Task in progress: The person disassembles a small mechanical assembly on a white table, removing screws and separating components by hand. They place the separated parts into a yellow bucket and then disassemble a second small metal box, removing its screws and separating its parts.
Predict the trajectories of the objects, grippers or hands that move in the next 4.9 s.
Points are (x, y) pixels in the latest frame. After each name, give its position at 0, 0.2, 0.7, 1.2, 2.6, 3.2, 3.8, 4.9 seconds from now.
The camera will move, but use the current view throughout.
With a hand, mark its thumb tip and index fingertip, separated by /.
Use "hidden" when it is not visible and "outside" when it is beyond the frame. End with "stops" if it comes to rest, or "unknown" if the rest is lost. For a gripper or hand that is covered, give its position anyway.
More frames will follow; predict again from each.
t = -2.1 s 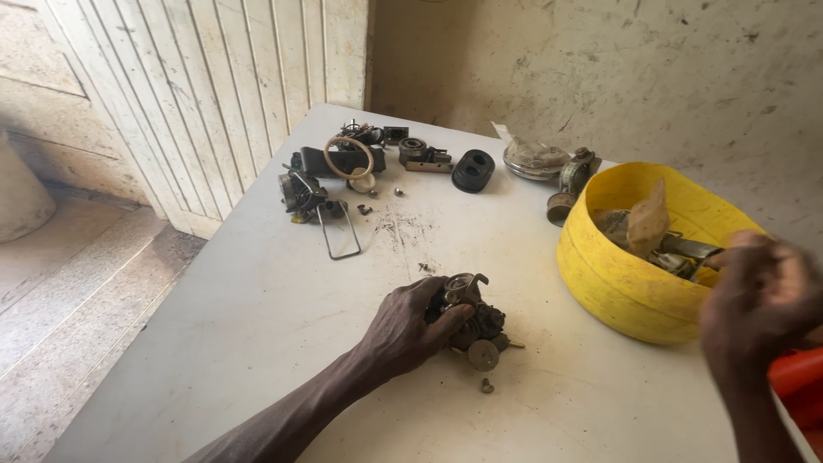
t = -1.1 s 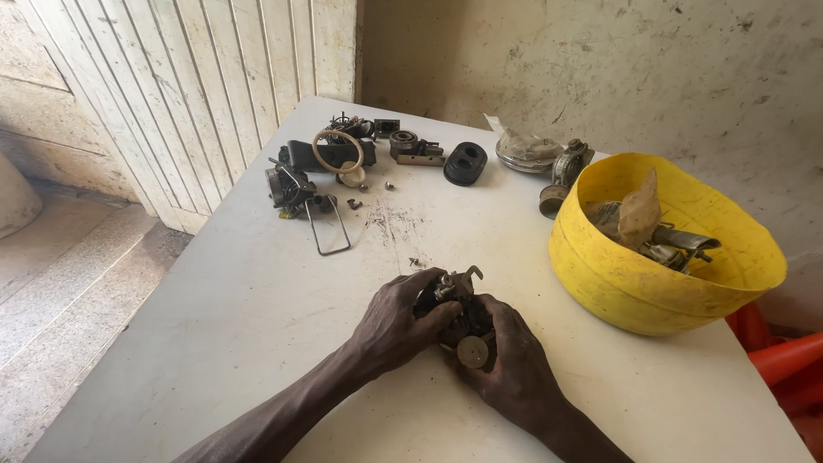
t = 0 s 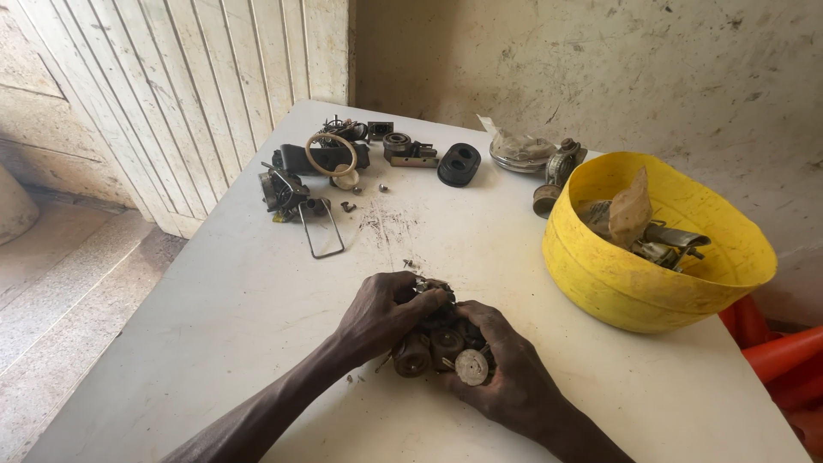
dirty metal mechanical assembly: (444, 345) (440, 352) (452, 343) (450, 329) (448, 333) (461, 344) (458, 342) (452, 366)
dark cylinder with needle: (431, 291) (434, 299) (409, 275) (389, 244) (397, 253) (664, 237) hidden (406, 270)
left hand: (444, 293)/(413, 313) (437, 283)/(407, 315) (403, 257)/(416, 286) (377, 231)/(401, 246) (389, 240)/(403, 252) (660, 243)/(672, 242) (670, 239)/(627, 255) (422, 265)/(428, 276)
right hand: (442, 381)/(457, 308) (440, 384)/(447, 316) (443, 372)/(447, 327) (446, 355)/(452, 321) (454, 352)/(444, 340) (456, 346)/(449, 339) (458, 348)/(452, 343) (439, 380)/(441, 350)

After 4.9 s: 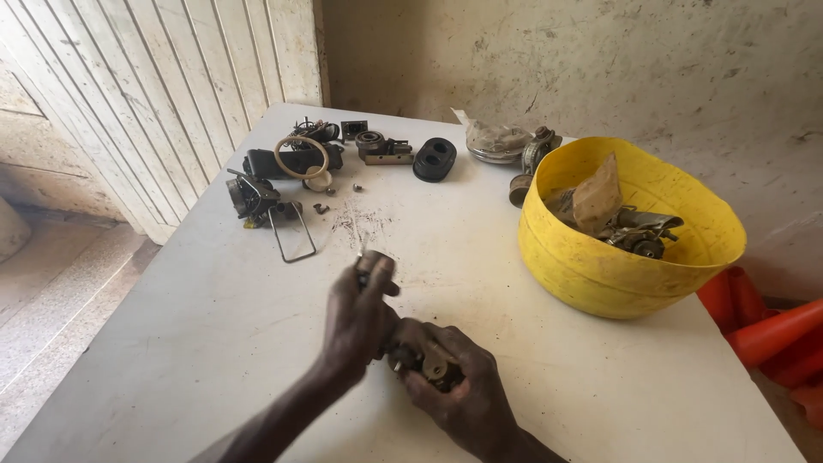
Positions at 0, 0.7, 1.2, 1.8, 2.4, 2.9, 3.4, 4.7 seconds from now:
dirty metal mechanical assembly: (420, 361) (413, 348) (410, 360) (407, 355) (429, 363) (423, 360) (423, 364) (450, 334)
dark cylinder with needle: (370, 268) (389, 271) (335, 249) (386, 208) (605, 143) (623, 105) (771, 237) hidden
left hand: (386, 262)/(394, 272) (390, 258)/(393, 292) (334, 220)/(343, 235) (394, 179)/(401, 202) (613, 162)/(592, 161) (652, 114)/(631, 124) (775, 266)/(745, 249) (452, 281)/(465, 300)
right hand: (408, 376)/(410, 347) (411, 362)/(402, 336) (413, 378)/(403, 341) (411, 368)/(399, 340) (405, 366)/(407, 355) (418, 365)/(404, 338) (421, 363)/(413, 366) (454, 315)/(453, 326)

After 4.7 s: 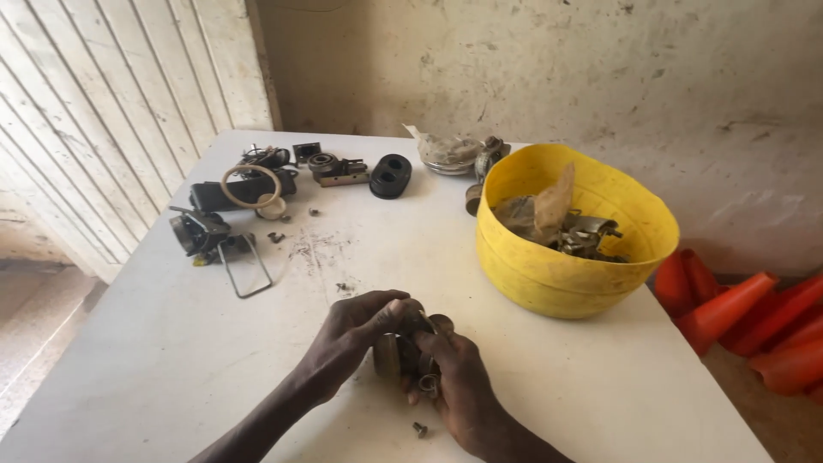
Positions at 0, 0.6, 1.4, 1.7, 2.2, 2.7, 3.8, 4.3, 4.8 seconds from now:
dirty metal mechanical assembly: (411, 354) (416, 343) (649, 217) (652, 226) (662, 220) (642, 229) (577, 244) stops
left hand: (404, 302)/(422, 318) (383, 307)/(393, 344) (337, 283)/(346, 283) (341, 290)/(344, 308) (349, 291)/(354, 300) (351, 297)/(349, 314) (368, 299)/(359, 317) (373, 303)/(367, 314) (377, 304)/(368, 315)
right hand: (415, 334)/(415, 345) (424, 337)/(420, 334) (648, 217)/(668, 213) (654, 215)/(675, 209) (677, 217)/(671, 213) (652, 225)/(674, 203) (413, 289)/(410, 271) (444, 203)/(467, 168) (434, 207)/(453, 187)

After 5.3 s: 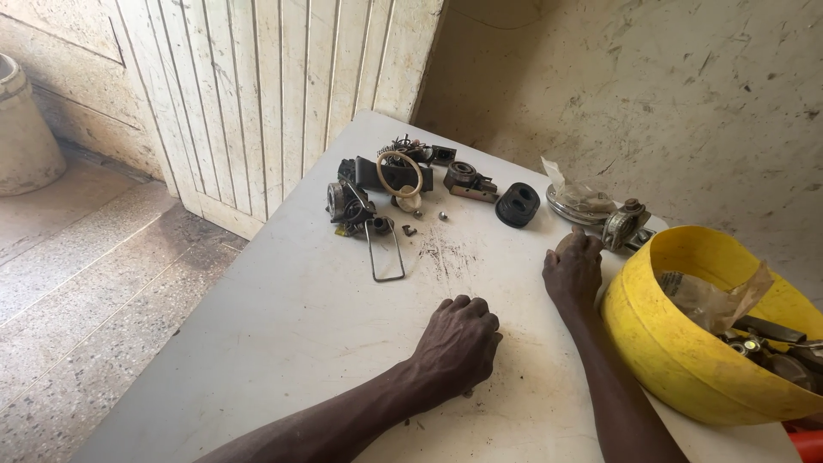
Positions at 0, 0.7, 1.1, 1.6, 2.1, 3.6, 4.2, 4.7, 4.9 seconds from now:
round brown metal cap: (581, 240) (736, 233) (771, 273) hidden hidden hidden hidden hidden hidden
black oval rubber piece with two holes: (517, 205) (517, 205) (517, 205) (517, 205) (512, 203) (694, 210) (682, 244) (675, 268) (675, 268)
left hand: (498, 334)/(483, 341) (496, 338)/(482, 341) (493, 339)/(480, 343) (498, 337)/(483, 344) (483, 347)/(484, 348) (498, 337)/(481, 342) (501, 339)/(485, 346) (489, 347)/(487, 345) (487, 350)/(482, 349)
right hand: (550, 255)/(577, 229) (751, 205)/(760, 226) (748, 258)/(785, 256) (657, 186)/(663, 182) (492, 201)/(529, 197) (733, 203)/(735, 201) (661, 236)/(681, 220) (474, 206)/(499, 172) (468, 203)/(475, 180)

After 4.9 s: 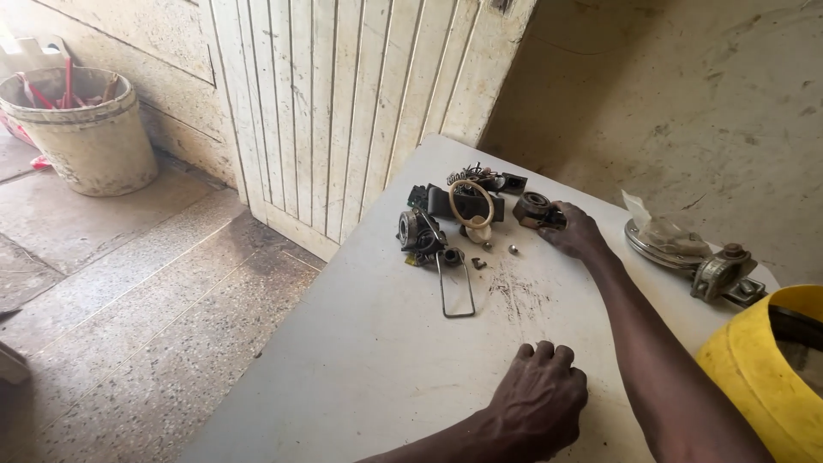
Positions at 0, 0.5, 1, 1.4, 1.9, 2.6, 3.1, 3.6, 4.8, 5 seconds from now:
brass-colored metal box casing: (540, 221) (545, 243) (580, 376) (576, 381) (578, 380) (596, 391) (589, 371) (607, 372) (619, 354) (613, 351)
ball bearing: (534, 203) (537, 217) (563, 336) (577, 340) (556, 317) (548, 351) stops
black cylindrical cup: hidden hidden hidden (610, 371) (612, 369) (626, 375) (593, 345) (624, 357) (737, 403) (737, 403)
small metal latch block: hidden hidden hidden hidden (616, 390) (620, 398) (623, 391) (638, 394) (619, 441) (619, 441)
left hand: (564, 398)/(558, 395) (562, 395)/(556, 389) (566, 357)/(540, 292) (570, 334)/(546, 307) (534, 312)/(521, 309) (570, 372)/(562, 315) (543, 341)/(540, 302) (565, 349)/(556, 310) (602, 371)/(597, 382) (597, 370)/(598, 381)
right hand: (538, 231)/(546, 207) (538, 252)/(557, 234) (563, 382)/(572, 339) (569, 399)/(590, 357) (568, 396)/(590, 355) (566, 400)/(594, 357) (574, 395)/(607, 354) (586, 392)/(626, 357) (607, 397)/(617, 350) (598, 392)/(588, 357)

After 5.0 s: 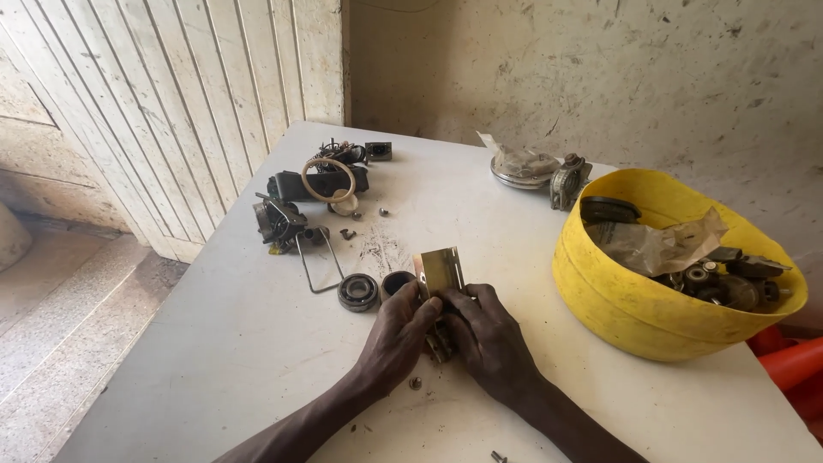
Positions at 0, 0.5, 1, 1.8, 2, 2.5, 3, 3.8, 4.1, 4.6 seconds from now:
brass-colored metal box casing: (440, 275) (431, 273) (428, 277) (452, 302) (452, 296) (432, 271) (427, 272) (417, 274) (416, 276) (423, 278)
steel bolt: hidden (443, 323) (443, 323) (443, 323) (443, 323) (443, 323) (439, 321) (482, 287) (471, 296) (456, 305)
left hand: (439, 297)/(445, 306) (418, 289)/(427, 293) (409, 279)/(432, 270) (427, 297)/(449, 315) (413, 272)/(431, 335) (419, 274)/(427, 308) (407, 271)/(421, 300) (395, 261)/(420, 295) (390, 261)/(423, 291) (401, 266)/(432, 288)
right hand: (452, 316)/(444, 288) (465, 314)/(467, 307) (458, 307)/(466, 308) (465, 310)/(481, 269) (471, 302)/(483, 272) (474, 301)/(466, 279) (455, 321)/(439, 314) (500, 290)/(489, 280) (489, 299)/(480, 289) (457, 313)/(458, 303)

